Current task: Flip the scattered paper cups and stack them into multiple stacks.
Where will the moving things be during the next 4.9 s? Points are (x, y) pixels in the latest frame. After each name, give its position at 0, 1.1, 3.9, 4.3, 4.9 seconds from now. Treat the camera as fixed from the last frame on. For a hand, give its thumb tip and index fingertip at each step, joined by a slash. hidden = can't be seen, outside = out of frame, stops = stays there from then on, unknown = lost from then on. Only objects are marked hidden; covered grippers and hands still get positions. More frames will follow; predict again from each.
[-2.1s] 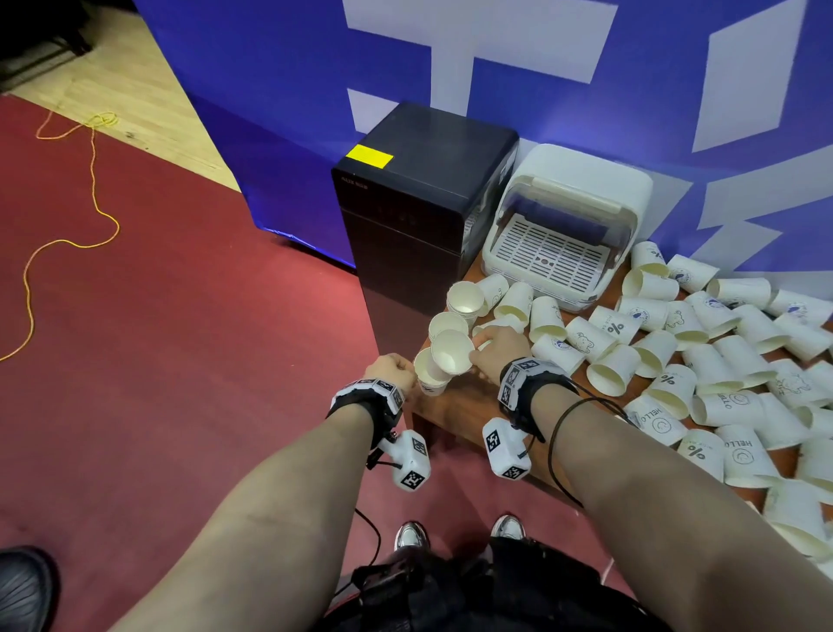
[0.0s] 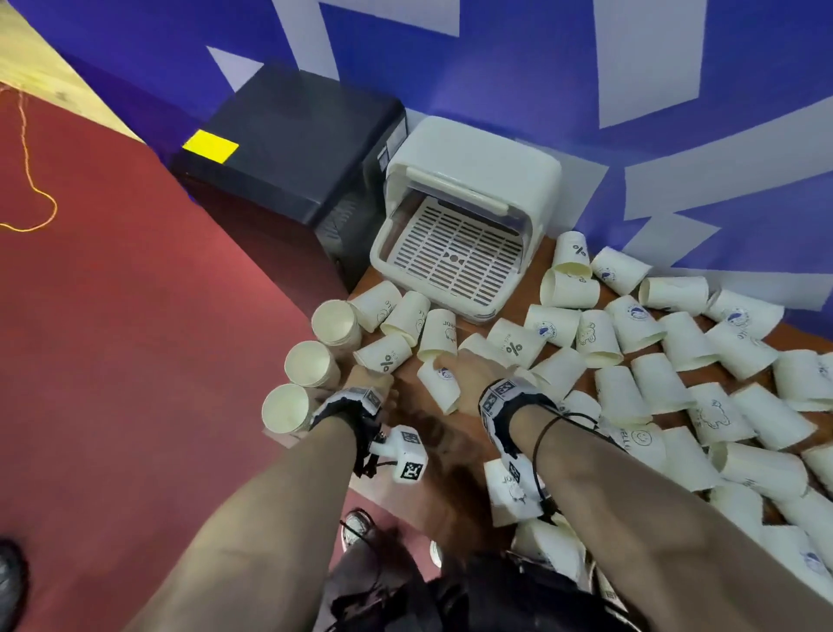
paper cup with percent sign: (383, 353) (363, 354) hidden hidden hidden
paper cup with blue logo: (440, 386) (420, 356) (367, 351) stops
paper cup with black print: (375, 305) (375, 305) hidden (395, 305) (382, 315)
left hand: (393, 380)/(393, 381) (385, 387)/(377, 364) unknown
right hand: (453, 403)/(439, 363) (443, 337)/(443, 335) (397, 321)/(408, 298) (407, 315)/(413, 299) (437, 300)/(438, 295)

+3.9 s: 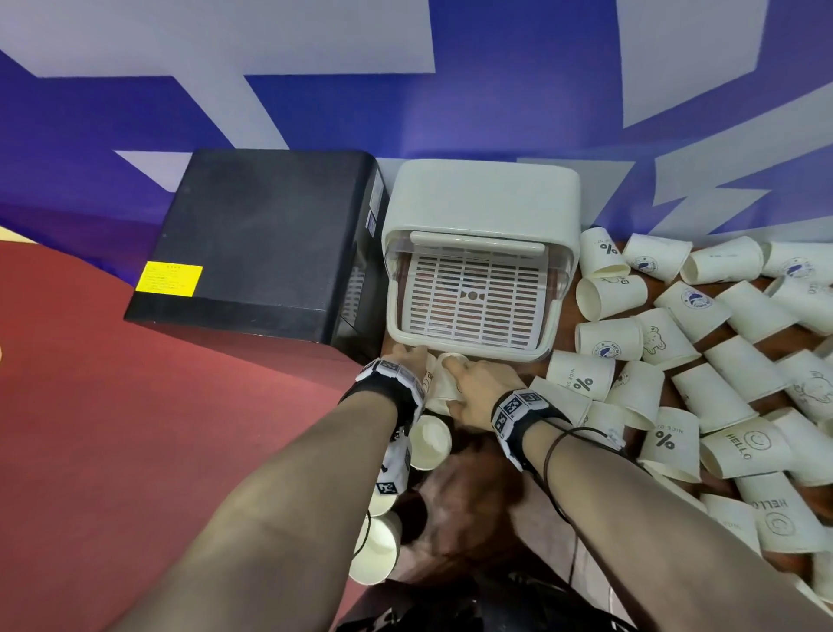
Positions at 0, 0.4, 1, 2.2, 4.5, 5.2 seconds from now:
paper cup with black print: hidden (430, 368) (424, 389) (420, 411) hidden hidden
white paper cup: (445, 384) (447, 390) (465, 378) (488, 400) (426, 433) (426, 433)
right hand: (451, 399)/(451, 366) (460, 389)/(458, 366) (486, 361)/(481, 352) (514, 381)/(508, 368) (553, 394)/(537, 391) (577, 416)/(545, 382)

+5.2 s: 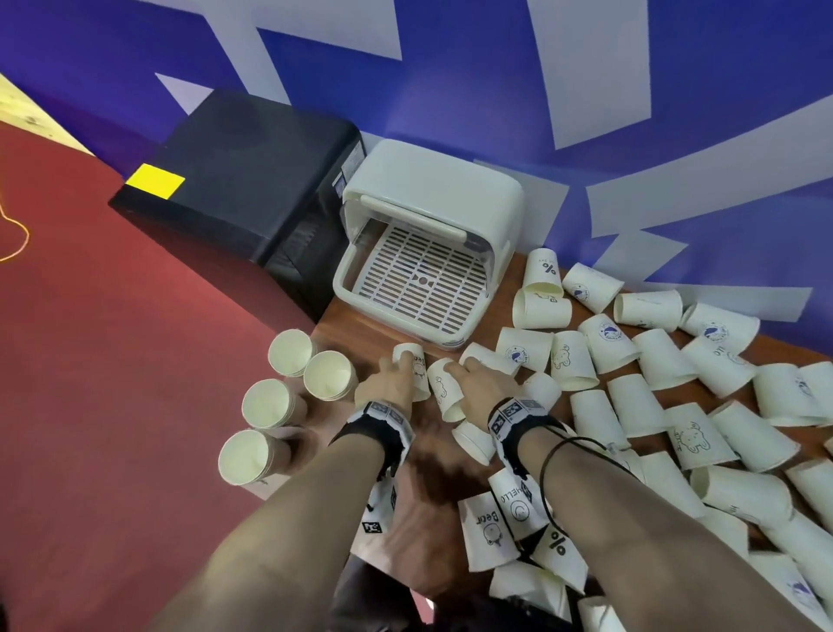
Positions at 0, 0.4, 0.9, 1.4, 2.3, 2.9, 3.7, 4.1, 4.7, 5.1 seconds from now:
paper cup with line drawing: (411, 369) (414, 392) (344, 458) (308, 430) hidden hidden hidden hidden hidden hidden
paper cup with animal drawing: (446, 388) (455, 388) (394, 425) (387, 414) (312, 424) stops
paper cup with deer print: (487, 530) (487, 530) (487, 530) (487, 530) (487, 530) (487, 530) (487, 530) (482, 525) (387, 563) (290, 516)
paper cup with blue logo: (530, 589) (530, 589) (530, 589) (530, 589) (530, 589) (530, 589) (530, 589) (514, 600) (449, 590) (383, 546)
left hand: (395, 393)/(402, 362) (388, 378)/(387, 372) (329, 467)/(323, 483) (314, 451)/(310, 454) (305, 471)/(308, 467) (399, 502)/(404, 520) (466, 586)/(449, 549) (474, 561)/(458, 577) (362, 573)/(351, 606) (280, 553)/(294, 566)
right hand: (466, 400)/(450, 364) (473, 372)/(464, 365) (406, 406)/(402, 397) (395, 398)/(392, 393) (338, 416)/(335, 419) (483, 456)/(474, 462) outside outside (488, 621)/(480, 605) (415, 558)/(402, 568)

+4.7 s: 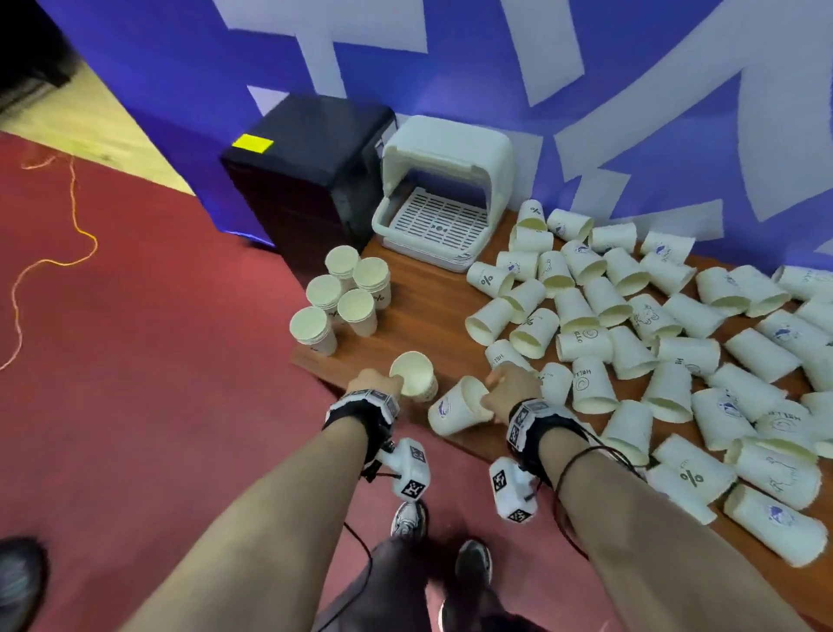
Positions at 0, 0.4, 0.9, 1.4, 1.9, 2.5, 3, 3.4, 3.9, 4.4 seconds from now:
paper cup with deer print: (414, 375) (348, 325) (341, 299) (345, 296) hidden hidden hidden hidden hidden hidden
paper cup with blue logo: (459, 405) (410, 371) (412, 326) (389, 288) (355, 303) stops
white paper cup: (489, 321) (489, 321) (489, 321) (489, 321) (489, 321) (489, 321) (489, 321) (491, 315) (462, 304) (374, 346)
paper cup with HELLO smiley: (508, 357) (508, 357) (508, 357) (508, 357) (508, 357) (508, 357) (508, 357) (501, 357) (493, 331) (413, 325)
left hand: (396, 378)/(389, 396) (341, 349)/(351, 356) (332, 318)/(344, 326) (352, 319)/(353, 327) (342, 337)/(347, 340) (425, 340)/(427, 350) (473, 324)/(460, 313) (469, 337)/(479, 333) (450, 315)/(448, 325) (365, 353)/(358, 361)
right hand: (487, 403)/(481, 388) (435, 357)/(426, 353) (434, 314)/(426, 311) (408, 276)/(404, 273) (375, 288)/(373, 283) (504, 302)/(498, 309) (543, 372)/(545, 356) (527, 367)/(527, 356) (521, 328)/(522, 330) (431, 317)/(439, 311)

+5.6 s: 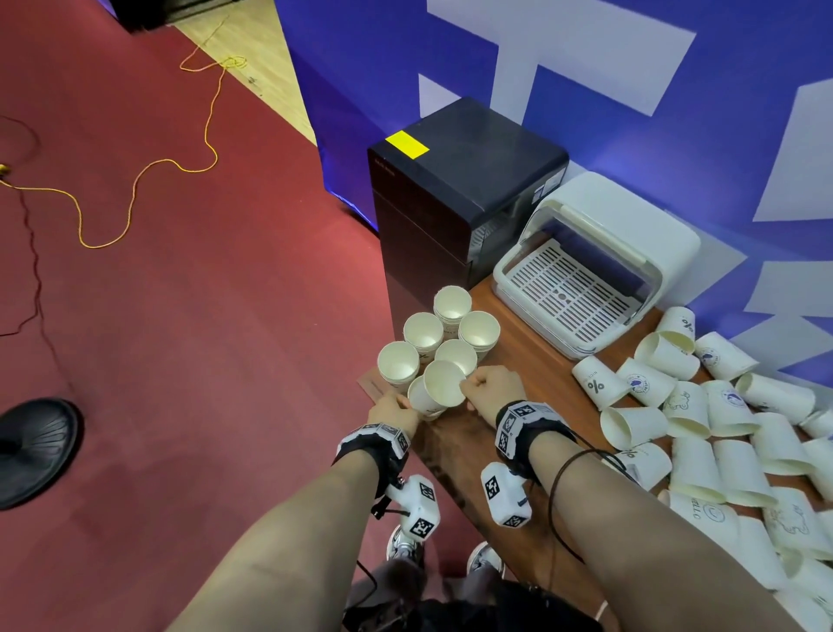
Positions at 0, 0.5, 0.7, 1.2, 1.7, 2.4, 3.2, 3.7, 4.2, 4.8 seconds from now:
paper cup with HELLO smiley: (444, 383) (429, 395) (429, 395) (429, 395) (429, 395) (429, 395) (429, 395) (429, 395) (429, 395) hidden
paper cup with percent sign: (599, 382) (599, 382) (599, 382) (599, 382) (601, 381) (595, 395) (520, 446) (455, 420) (412, 387) (426, 400)
white paper cup: (634, 426) (634, 426) (634, 426) (634, 426) (626, 425) (622, 426) (549, 440) (502, 432) (489, 437) (493, 413)
right hand: (467, 385)/(472, 401) (470, 379)/(471, 399) (485, 392)/(480, 407) (655, 458)/(645, 472) (644, 427)/(650, 405) (655, 425)/(655, 407) (576, 424)/(571, 421) (528, 436)/(522, 429) (511, 449)/(505, 438) (518, 425)/(511, 416)

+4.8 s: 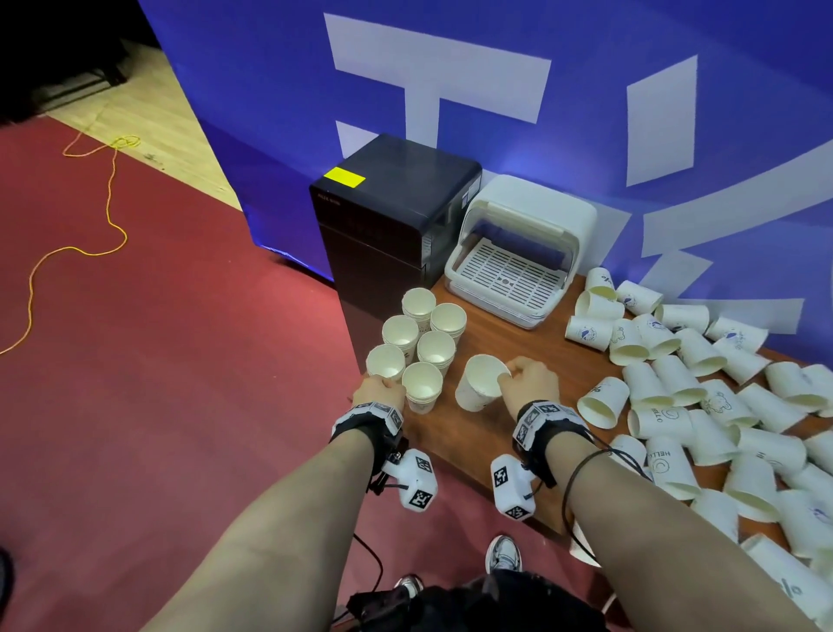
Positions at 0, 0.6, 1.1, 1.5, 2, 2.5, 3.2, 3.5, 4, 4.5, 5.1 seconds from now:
white paper cup: (482, 382) (415, 386) (415, 386) (415, 386) (415, 386) (420, 386) stops
paper cup with percent sign: (564, 515) (564, 515) (564, 515) (518, 503) (504, 448) (484, 409) (485, 386) (490, 366) (469, 349) stops
left hand: (396, 391)/(398, 398) (410, 429)/(414, 437) (510, 465)/(490, 466) (523, 489)/(524, 494) (482, 449)/(491, 449) (415, 402)/(420, 417) (435, 410)/(429, 421) (434, 422)/(444, 421) (449, 423)/(460, 428) (551, 427)/(550, 437) (585, 438)/(587, 409)
right hand: (508, 376)/(500, 372) (469, 365)/(460, 366) (572, 482)/(591, 492) (531, 485)/(550, 483) (496, 455)/(517, 427) (501, 411)/(496, 406) (507, 382)/(502, 381) (505, 364)/(504, 369) (496, 347)/(499, 362) (668, 442)/(659, 452) (639, 471)/(638, 435)

